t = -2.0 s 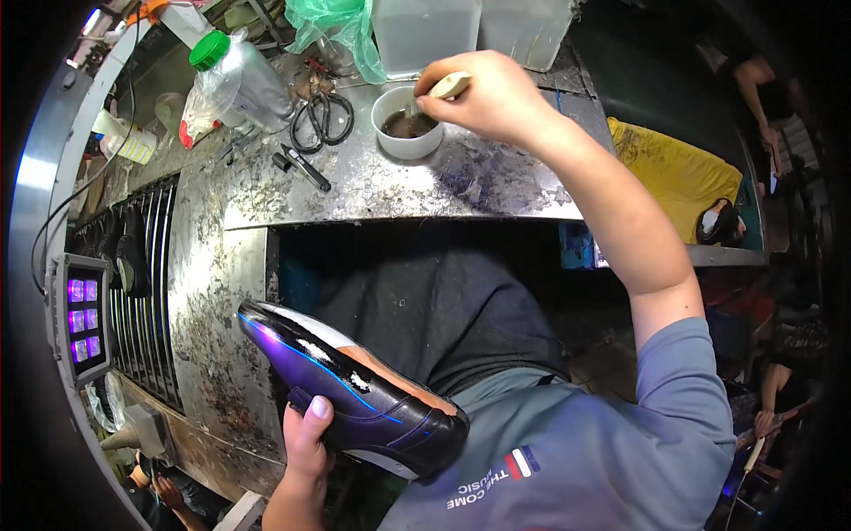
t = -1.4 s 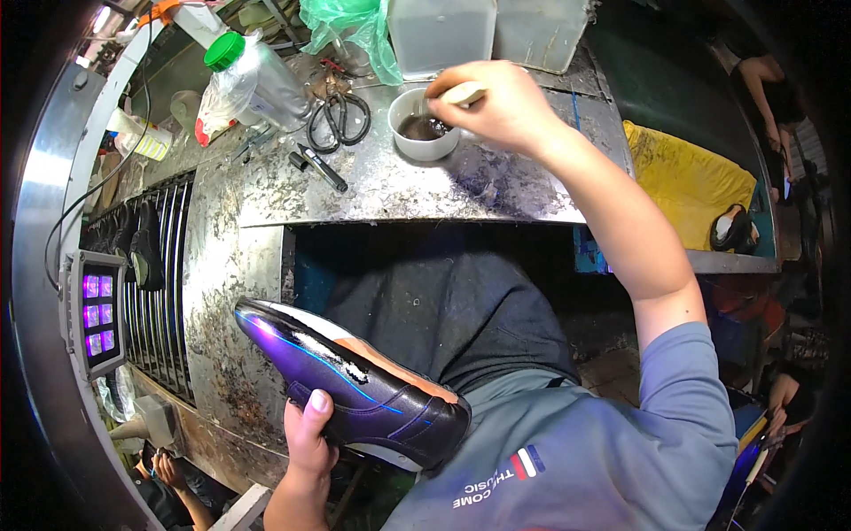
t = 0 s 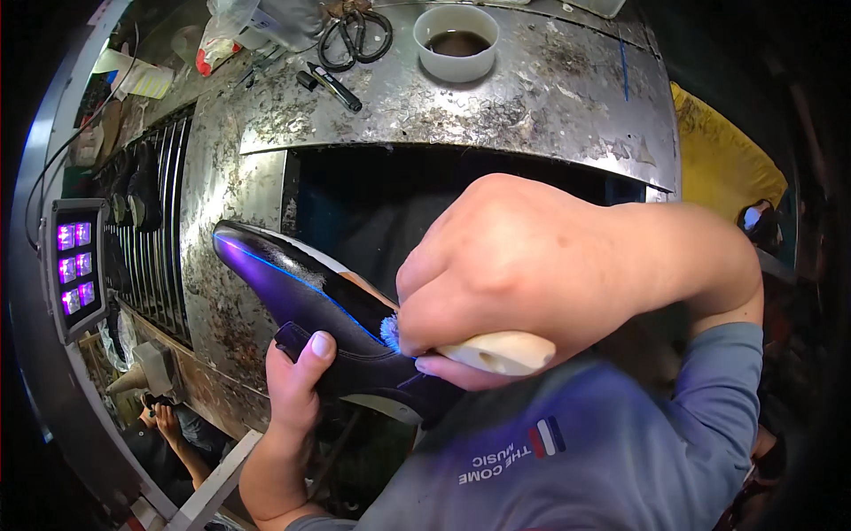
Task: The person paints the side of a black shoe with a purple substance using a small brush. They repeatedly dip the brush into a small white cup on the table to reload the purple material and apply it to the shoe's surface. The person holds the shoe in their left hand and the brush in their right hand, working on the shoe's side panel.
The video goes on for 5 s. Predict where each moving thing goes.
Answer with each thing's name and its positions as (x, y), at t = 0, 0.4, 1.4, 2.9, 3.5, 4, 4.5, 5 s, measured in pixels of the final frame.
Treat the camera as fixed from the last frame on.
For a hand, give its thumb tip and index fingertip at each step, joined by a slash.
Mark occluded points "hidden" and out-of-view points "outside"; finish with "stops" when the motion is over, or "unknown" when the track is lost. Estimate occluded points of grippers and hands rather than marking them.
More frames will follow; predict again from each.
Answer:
small brush with a pale wooden handle: (468, 349) (495, 367) (602, 373) (498, 328) (482, 368) (453, 348) (457, 336) (453, 291)
black leather shoe: (339, 325) (336, 327) (381, 321) (343, 353) (333, 379) (331, 385) (340, 379) (353, 382)
left hand: (322, 334)/(334, 303) (308, 324)/(325, 294) (313, 299)/(370, 262) (380, 326)/(407, 312) (395, 331)/(420, 332) (400, 339)/(421, 348) (403, 339)/(419, 353) (428, 332)/(444, 340)
right hand: (435, 353)/(436, 337) (472, 363)/(495, 335) (554, 375)/(545, 361) (418, 284)/(399, 248) (394, 376)/(382, 354) (403, 368)/(399, 356) (440, 364)/(437, 350) (443, 329)/(426, 313)

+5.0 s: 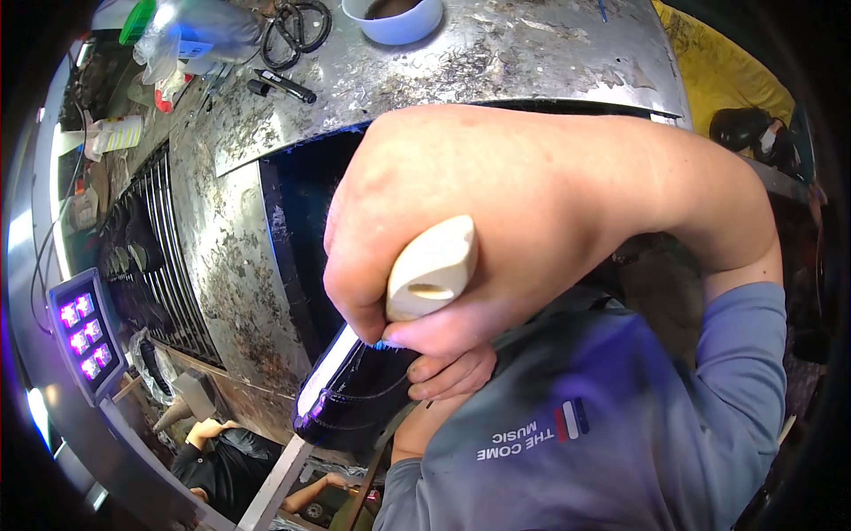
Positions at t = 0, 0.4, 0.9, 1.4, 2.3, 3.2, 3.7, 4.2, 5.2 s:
small brush with a pale wooden handle: (419, 285) (457, 213) (506, 135) (522, 137) (605, 44) (724, 103) hidden hidden outside
black leather shoe: (362, 382) (381, 355) (327, 370) (192, 307) hidden (156, 237) stops
black leather shoe: (739, 129) (739, 129) (739, 129) (739, 129) (739, 129) (750, 129) (753, 147) (749, 256) (391, 339)
left hand: (428, 318)/(441, 328) (421, 338)/(434, 335) (291, 380)/(325, 340) (202, 312)/(183, 310) (145, 222)/(134, 238) (331, 314)/(292, 307) (402, 292)/(369, 273) (527, 292)/(479, 164) (412, 379)/(403, 298)
right hand: (412, 332)/(393, 315) (444, 271)/(422, 254) (497, 186)/(465, 144) (527, 164)/(499, 131) (581, 52)/(572, 27) (720, 106)/(718, 96) unknown

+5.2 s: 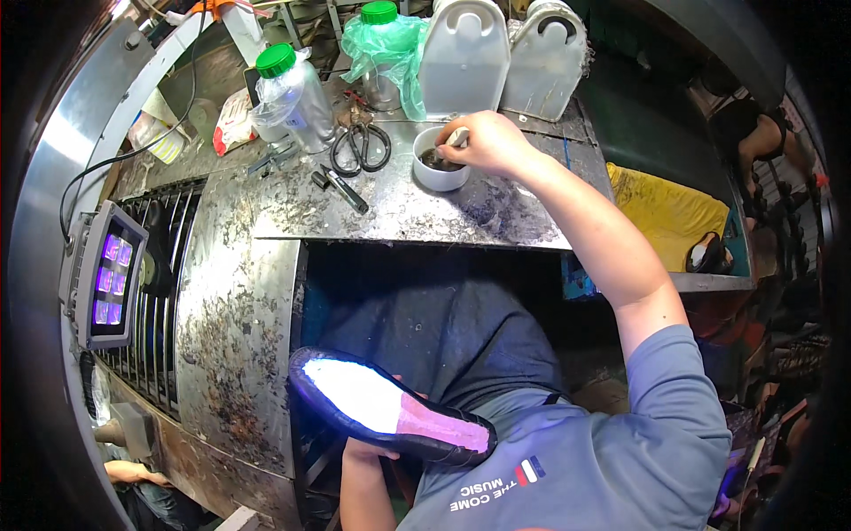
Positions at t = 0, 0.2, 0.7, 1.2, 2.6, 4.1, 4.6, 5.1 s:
small brush with a pale wooden handle: (452, 143) (460, 110) (469, 144) (499, 304) (540, 356) (488, 344) (484, 363) (482, 130)
black leather shoe: (392, 409) (384, 412) (370, 439) (370, 419) (358, 401) (374, 391) (385, 393) (386, 403)
left hand: (398, 454)/(397, 385) (395, 458)/(388, 392) (388, 417)/(359, 392) (355, 423)/(361, 413) (326, 387)/(322, 355) (396, 422)/(377, 382) (377, 394)/(386, 374) (357, 391)/(374, 377)
right hand: (443, 154)/(444, 142) (447, 123)/(446, 114) (462, 149)/(462, 138) (490, 325)/(472, 305) (507, 379)/(505, 369) (457, 357)/(448, 344) (462, 376)/(452, 369) (463, 150)/(459, 135)

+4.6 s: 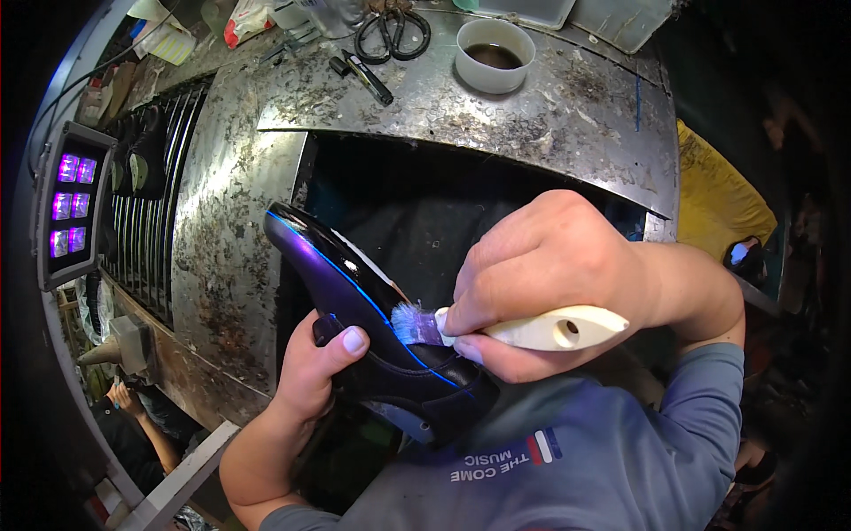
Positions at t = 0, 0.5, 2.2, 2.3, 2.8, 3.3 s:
small brush with a pale wooden handle: (508, 329) (554, 25) (505, 345) (511, 347) (597, 369) (617, 386)
black leather shoe: (379, 325) (382, 334) (357, 327) (357, 327) (366, 330) (382, 328)
left hand: (365, 332)/(384, 301) (346, 321)/(372, 300) (327, 314)/(351, 292) (324, 310)/(349, 289) (297, 308)/(331, 267) (314, 293)/(375, 261)
right hand: (475, 339)/(463, 329) (527, 42)/(523, 25) (474, 352)/(469, 333) (484, 356)/(483, 336) (541, 376)/(552, 350) (572, 384)/(573, 357)

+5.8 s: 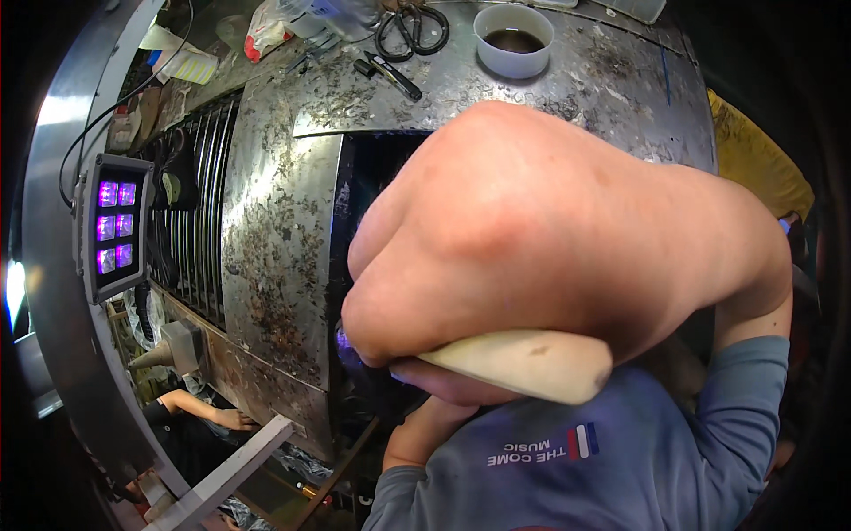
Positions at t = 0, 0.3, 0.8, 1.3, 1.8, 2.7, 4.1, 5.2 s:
small brush with a pale wooden handle: (479, 358) (486, 350) (481, 331) (484, 306) (494, 244) (605, 188) (625, 207) (772, 189)
black leather shoe: (370, 372) (372, 370) (379, 366) (393, 363) (432, 338) (342, 320) hidden hidden
left hand: (461, 308)/(485, 297) (463, 316)/(479, 314) (462, 338)/(458, 349) (466, 324)/(458, 344) (472, 329)/(488, 329) (306, 325)/(332, 290) (228, 196)/(204, 191) (294, 256)/(269, 249)
right hand: (441, 373)/(455, 329) (444, 374)/(464, 335) (465, 366)/(457, 337) (470, 339)/(457, 311) (490, 285)/(471, 269) (603, 210)/(589, 189) (623, 222)/(620, 201) (761, 201)/(760, 185)

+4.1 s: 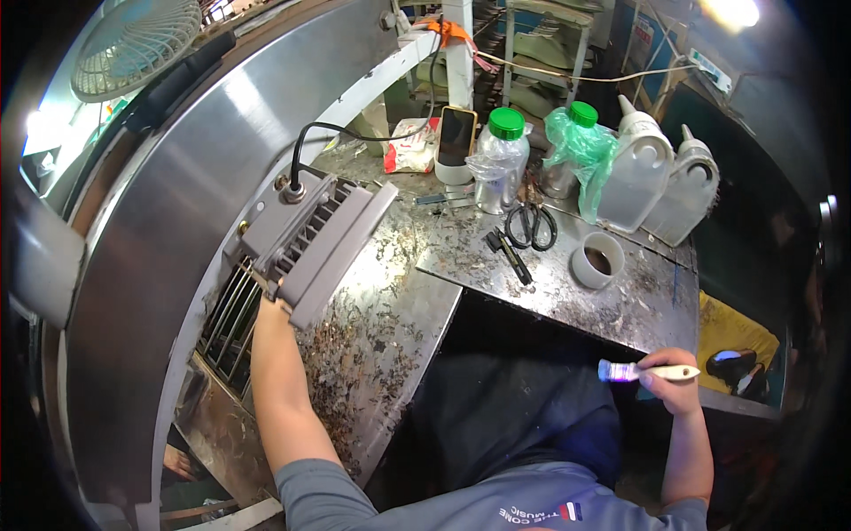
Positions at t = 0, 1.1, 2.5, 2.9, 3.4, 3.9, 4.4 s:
small brush with a pale wooden handle: (648, 372) (739, 349) (727, 362) (622, 411) (667, 313) (617, 246) (642, 234)
black leather shoe: (730, 364) (727, 366) (683, 392) (560, 414) (527, 432) (501, 464) (476, 447)
left hand: (310, 274)/(286, 253) (366, 362)/(343, 345) (597, 456)/(589, 396) (582, 447)/(550, 407) (531, 478)/(525, 430) (494, 480)/(511, 436) (509, 490)/(494, 439)
right hand: (646, 380)/(644, 369) (728, 362)/(729, 349) (686, 401)/(723, 356) (581, 450)/(613, 411) (655, 311)/(652, 292) (614, 253)/(614, 242) (629, 239)/(628, 231)

